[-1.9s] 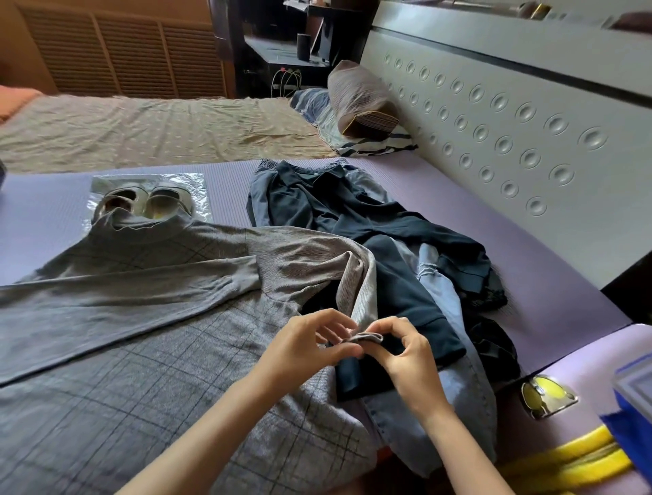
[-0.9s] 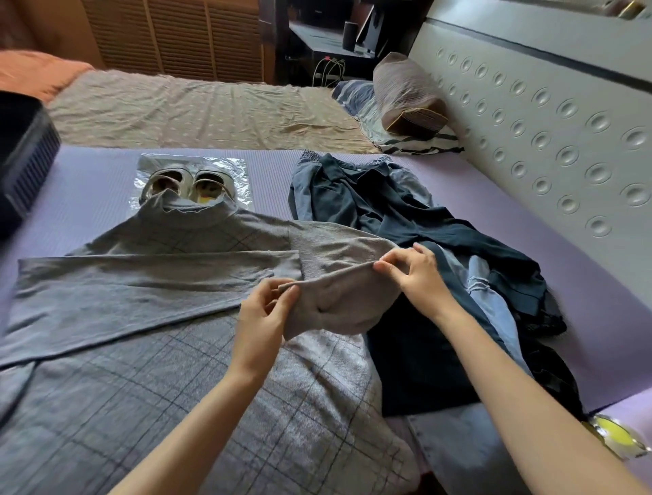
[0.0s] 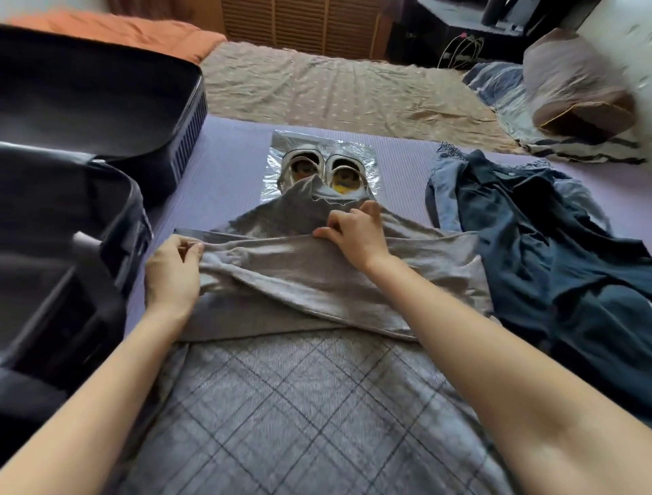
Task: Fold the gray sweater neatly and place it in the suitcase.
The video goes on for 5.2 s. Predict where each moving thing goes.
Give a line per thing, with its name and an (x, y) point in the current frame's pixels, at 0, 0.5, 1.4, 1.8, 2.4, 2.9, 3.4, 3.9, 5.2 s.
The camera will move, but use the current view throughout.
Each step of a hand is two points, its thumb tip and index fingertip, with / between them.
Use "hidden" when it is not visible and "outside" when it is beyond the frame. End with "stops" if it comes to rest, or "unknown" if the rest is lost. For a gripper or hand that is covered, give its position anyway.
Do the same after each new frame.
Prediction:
gray sweater: (311, 347) (322, 352) (334, 351) (333, 358) (323, 358) (339, 350) (343, 326) (340, 322) (378, 339)
left hand: (195, 242)/(196, 245) (199, 258)/(194, 251) (269, 288)/(251, 250) (270, 293)/(249, 255) (215, 299)/(174, 269) (166, 305)/(148, 292) (177, 322)/(162, 307) (179, 320)/(172, 317) (302, 306)/(295, 273)
right hand: (313, 224)/(330, 228) (332, 289)/(340, 260) (412, 291)/(429, 253) (412, 295)/(429, 258) (367, 305)/(379, 267) (287, 316)/(299, 300) (165, 240)/(199, 243) (201, 225)/(207, 226) (339, 233)/(345, 241)

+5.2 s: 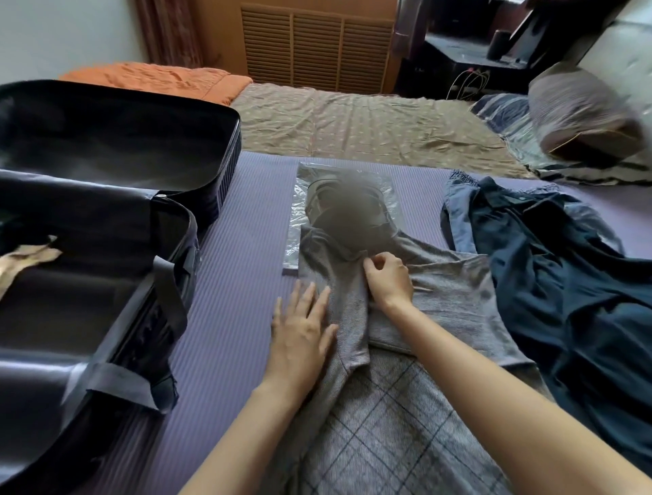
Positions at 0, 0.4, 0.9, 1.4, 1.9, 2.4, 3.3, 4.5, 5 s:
gray sweater: (402, 352) (399, 355) (420, 365) (421, 400) (441, 419) (450, 452) (444, 464) stops
left hand: (333, 321)/(326, 291) (351, 349)/(344, 321) (291, 409)/(289, 390) outside outside outside outside outside outside
right hand: (363, 255)/(368, 262) (361, 264)/(375, 263) (344, 348)/(361, 329) (307, 419)/(339, 369) (360, 453)/(380, 410) outside/(351, 487) outside outside outside

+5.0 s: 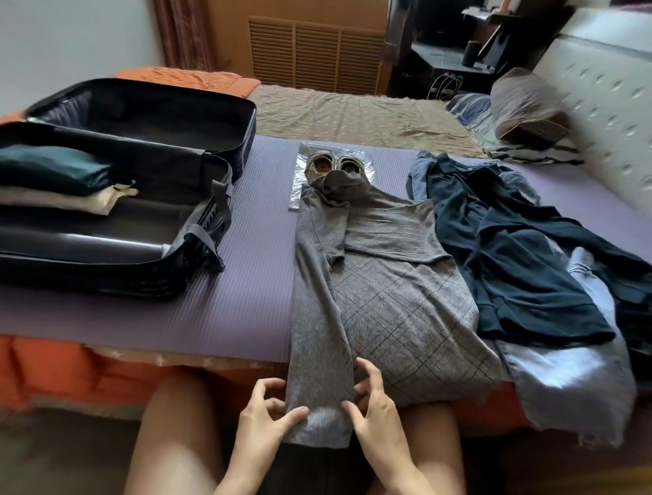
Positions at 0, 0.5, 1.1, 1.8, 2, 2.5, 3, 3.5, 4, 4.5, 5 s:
gray sweater: (379, 282) (378, 280) (378, 274) (381, 274) (381, 272) (375, 271) (372, 268) (375, 269) (384, 274) (368, 268) (367, 267)
left hand: (309, 414)/(287, 386) (290, 346)/(294, 325) (326, 307)/(314, 277) (335, 290)/(327, 263) (334, 278)/(324, 250) (328, 269)/(322, 244) (349, 296)/(348, 266) (357, 303)/(351, 274) (407, 230)/(402, 226) (438, 221)/(416, 220) (414, 218)/(401, 207)
right hand: (341, 405)/(353, 358) (347, 323)/(358, 309) (338, 264)/(349, 251) (339, 248)/(355, 236) (341, 256)/(353, 237) (337, 264)/(337, 239) (335, 318)/(356, 265) (338, 319)/(363, 277) (457, 257)/(470, 256) (444, 243)/(448, 260) (436, 247)/(437, 253)

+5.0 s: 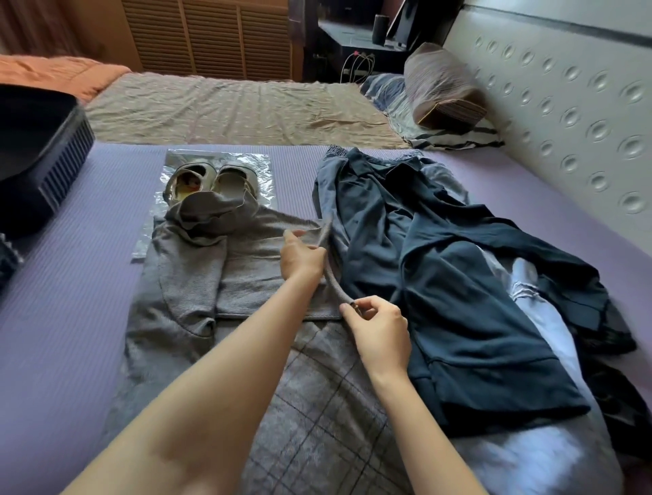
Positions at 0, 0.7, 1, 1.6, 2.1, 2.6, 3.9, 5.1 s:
gray sweater: (255, 337) (216, 340) (218, 337) (222, 337) (213, 352) (216, 368) (206, 383) (204, 389)
left hand: (318, 249)/(300, 235) (203, 260)/(200, 244) (227, 240)/(211, 237) (199, 240)/(190, 226) (244, 319)/(254, 311) (233, 440)/(249, 418) outside outside
right hand: (344, 299)/(348, 306) (204, 332)/(214, 329) (210, 333)/(217, 330) (209, 337)/(214, 332) (247, 385)/(256, 373) outside/(326, 489) outside outside

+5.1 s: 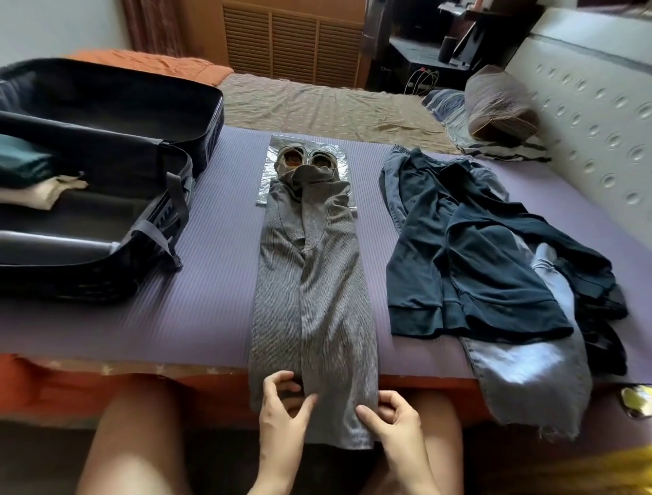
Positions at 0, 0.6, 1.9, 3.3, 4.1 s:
left hand: (313, 399)/(296, 379) (288, 390)/(278, 372) (305, 237)/(291, 234) (253, 384)/(244, 341) (268, 409)/(228, 343)
right hand: (358, 414)/(364, 402) (353, 410)/(373, 394) (355, 258)/(369, 249) (356, 390)/(380, 356) (360, 402)/(380, 359)

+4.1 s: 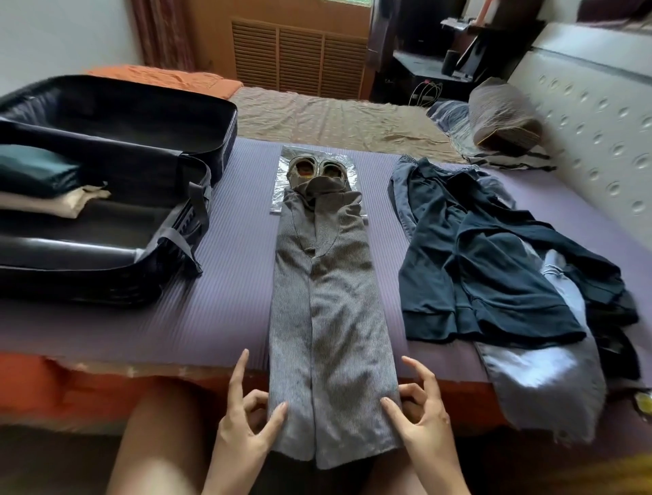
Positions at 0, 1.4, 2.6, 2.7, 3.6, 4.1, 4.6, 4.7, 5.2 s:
gray sweater: (326, 296) (324, 261) stops
left hand: (291, 410)/(252, 346) (279, 288)/(266, 271) (276, 299)/(259, 267) (285, 286)/(274, 262) (306, 279)/(303, 259) (318, 279)/(321, 264) (304, 298)/(306, 282) (302, 334)/(306, 307) (281, 307)/(285, 305)
right hand: (378, 404)/(398, 361) (379, 293)/(396, 285) (374, 306)/(386, 276) (360, 294)/(365, 264) (331, 284)/(337, 251) (327, 272)/(330, 245) (352, 303)/(348, 284) (359, 339)/(355, 301) (380, 314)/(372, 308)

